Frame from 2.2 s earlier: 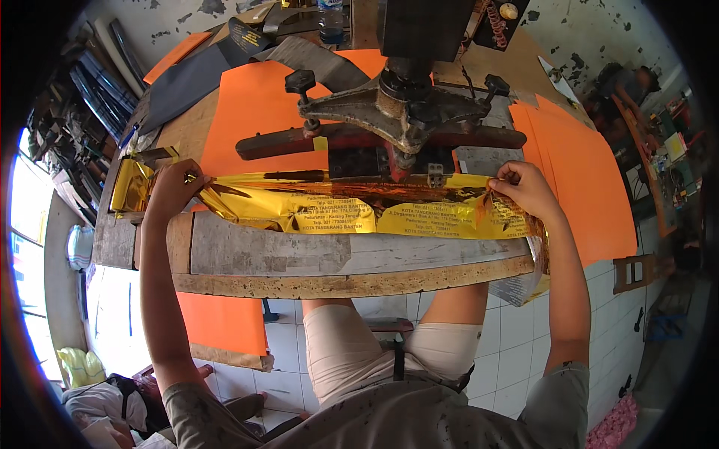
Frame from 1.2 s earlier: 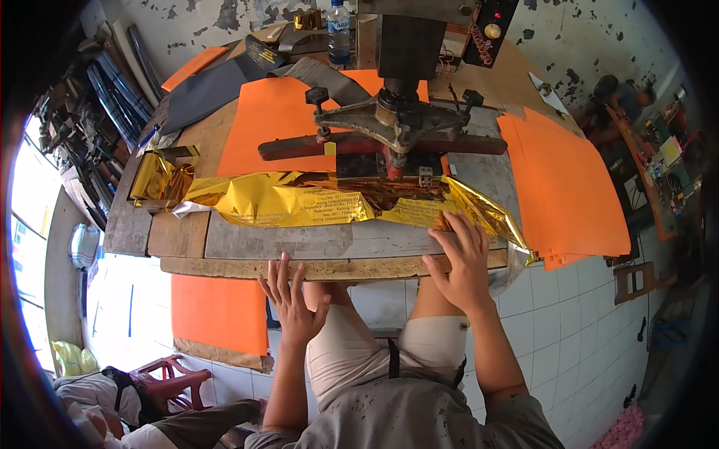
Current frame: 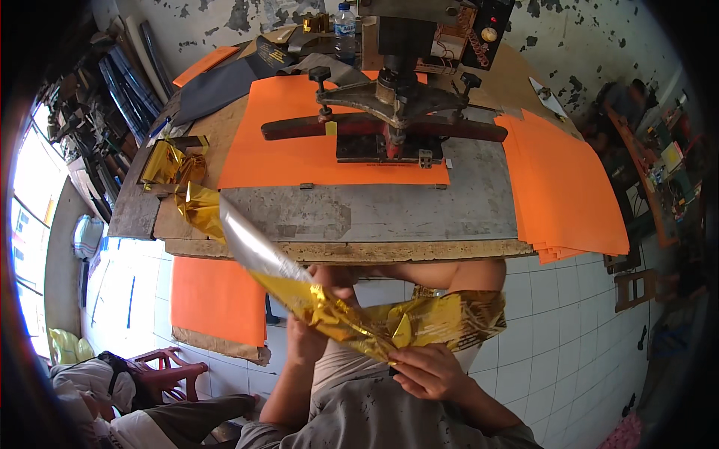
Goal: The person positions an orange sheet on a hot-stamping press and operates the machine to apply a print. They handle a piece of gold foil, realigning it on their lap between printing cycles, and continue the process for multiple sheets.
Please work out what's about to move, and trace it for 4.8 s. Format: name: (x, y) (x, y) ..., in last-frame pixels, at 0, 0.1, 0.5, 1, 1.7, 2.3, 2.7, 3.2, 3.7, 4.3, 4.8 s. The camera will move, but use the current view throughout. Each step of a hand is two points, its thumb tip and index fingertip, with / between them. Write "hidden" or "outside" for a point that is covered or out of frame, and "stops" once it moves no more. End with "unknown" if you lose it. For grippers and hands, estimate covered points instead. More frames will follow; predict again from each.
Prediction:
gold foil strip: (331, 314) (319, 328) (284, 367) (275, 334) (312, 309) (353, 310) stops
orange sheet: (309, 146) (309, 146) (309, 146) (309, 146) (309, 146) (319, 140) (320, 140) (329, 197) (339, 243) (340, 245) (447, 264)
left hand: (298, 323)/(314, 273) (274, 330)/(292, 280) (187, 337)/(214, 319) (175, 335)/(180, 332) (201, 267)/(188, 258) (239, 172)/(224, 172) (239, 161)/(227, 151) (207, 219)/(197, 199) (218, 306)/(203, 283) (217, 308)/(203, 284) (347, 375)/(351, 346)
right hand: (397, 377)/(393, 362) (394, 380)/(388, 370) (449, 304)/(454, 289) unknown

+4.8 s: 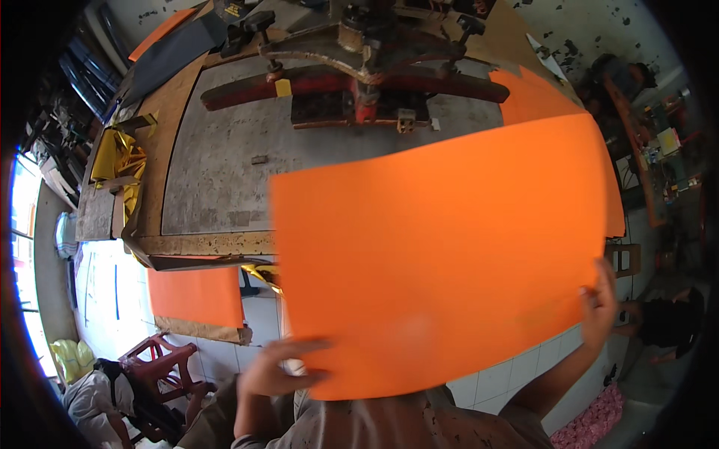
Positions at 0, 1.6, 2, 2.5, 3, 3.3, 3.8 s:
orange sheet: (438, 264) (562, 167) stops
orange sheet: (197, 297) (186, 285) (155, 301) (321, 330) (392, 323) (393, 237) (370, 262)
left hand: (326, 374)/(326, 343) (208, 282)/(213, 286) (155, 320)/(158, 317) (341, 354)/(336, 342) (267, 306)/(264, 280) (281, 290)/(248, 247) (279, 247)/(274, 209)
right hand: (586, 287)/(596, 259) (468, 258)/(492, 228) (386, 318)/(387, 291) (339, 291)/(314, 265) (560, 226)/(520, 184) (534, 216)/(522, 194) (517, 224)/(522, 204)

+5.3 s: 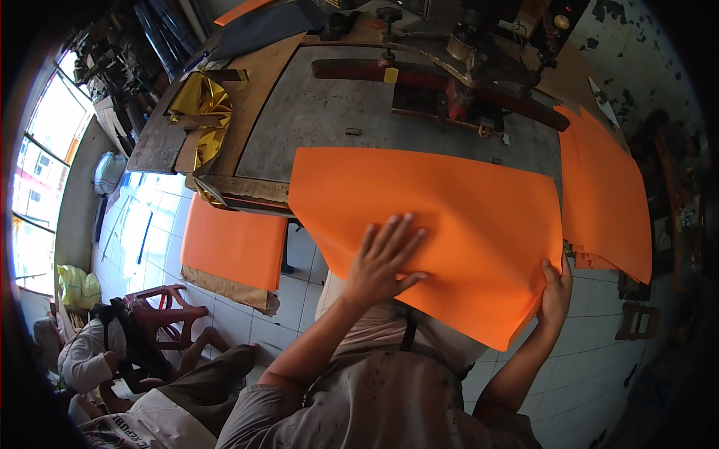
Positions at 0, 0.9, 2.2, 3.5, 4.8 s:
orange sheet: (433, 236) (428, 257) (429, 250) (419, 239) (424, 235)
left hand: (423, 276)/(419, 230) (316, 270)/(327, 263) (302, 274)/(335, 259) (304, 267)/(332, 257) (272, 255)/(291, 239)
right hand: (548, 260)/(552, 242) (563, 247)/(569, 234) (363, 321)/(364, 273) (356, 328)/(356, 276) (557, 266)/(552, 262)

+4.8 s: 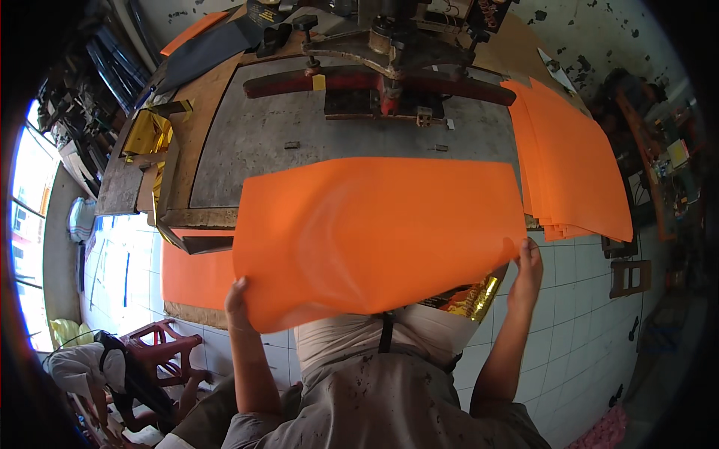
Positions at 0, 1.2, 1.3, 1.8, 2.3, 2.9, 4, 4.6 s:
orange sheet: (380, 236) (376, 401) (371, 401) (349, 206) (350, 151) (312, 98) (309, 104) (309, 104)
left hand: (238, 280)/(254, 261) (191, 405)/(200, 399) (195, 397)/(201, 388) (213, 187)/(212, 173) (231, 98)/(234, 96) (229, 66)/(229, 67) (272, 172)/(267, 149) (273, 176)/(268, 153)
right hand: (527, 243)/(522, 239) (546, 406)/(524, 406) (550, 402)/(528, 401) (494, 188)/(499, 160) (465, 108)/(459, 90) (429, 66)/(428, 40) (444, 172)/(450, 135) (449, 172)/(455, 140)

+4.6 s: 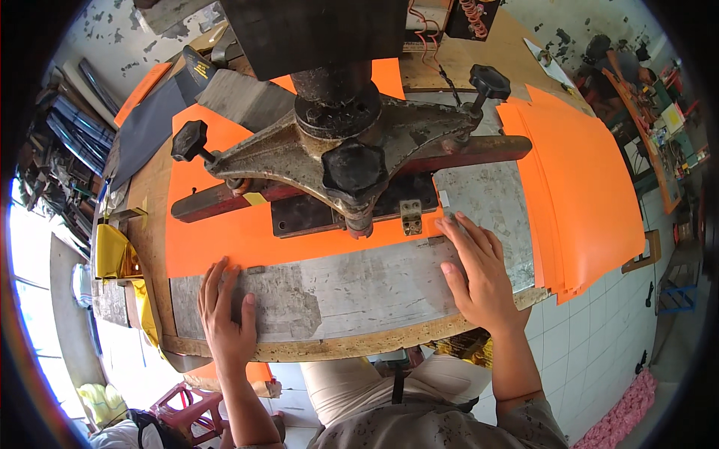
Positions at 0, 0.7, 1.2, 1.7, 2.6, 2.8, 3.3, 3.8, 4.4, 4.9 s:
left hand: (247, 298)/(234, 270) (256, 299)/(243, 266) (257, 299)/(243, 265) (256, 298)/(245, 264) (257, 292)/(243, 258) (258, 292)/(246, 256) (268, 281)/(258, 244) (265, 294)/(244, 259) unknown
right hand: (446, 265)/(450, 221) (452, 264)/(452, 224) (445, 269)/(443, 229) (370, 329)/(368, 277) (328, 314)/(336, 257) (344, 280)/(366, 230) (347, 281)/(371, 230) (429, 267)/(449, 227) (436, 262)/(451, 224) (436, 261)/(451, 224)

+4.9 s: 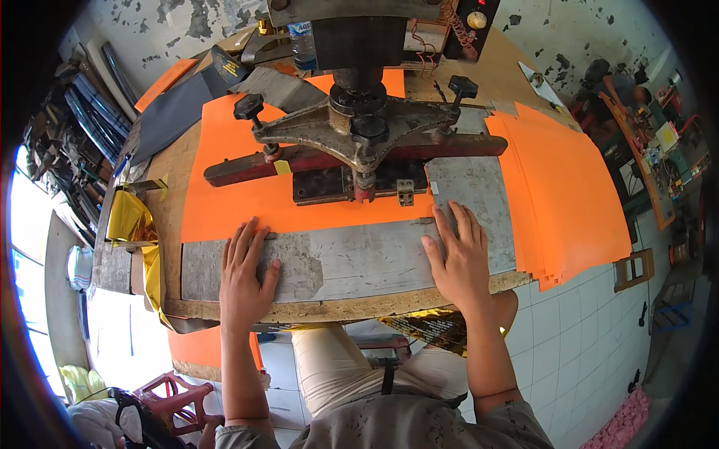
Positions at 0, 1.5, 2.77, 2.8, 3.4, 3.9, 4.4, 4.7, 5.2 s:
gold foil strip: (410, 323) (410, 323) (410, 323) (410, 323) (410, 323) (327, 311) (327, 370) (330, 376) (343, 302)
left hand: (271, 263)/(262, 229) (270, 272)/(257, 232) (274, 272)/(259, 233) (274, 272)/(259, 234) (262, 266)/(258, 246) (212, 322)/(188, 328) (204, 346)/(169, 335) (237, 358)/(197, 338) (264, 351)/(233, 323)
right hand: (427, 241)/(440, 210) (428, 247)/(440, 213) (430, 246)/(440, 213) (430, 246)/(440, 213) (426, 322)/(431, 317) (397, 306)/(393, 290) (498, 370)/(506, 359) (552, 365)/(559, 357) (575, 360)/(580, 357)

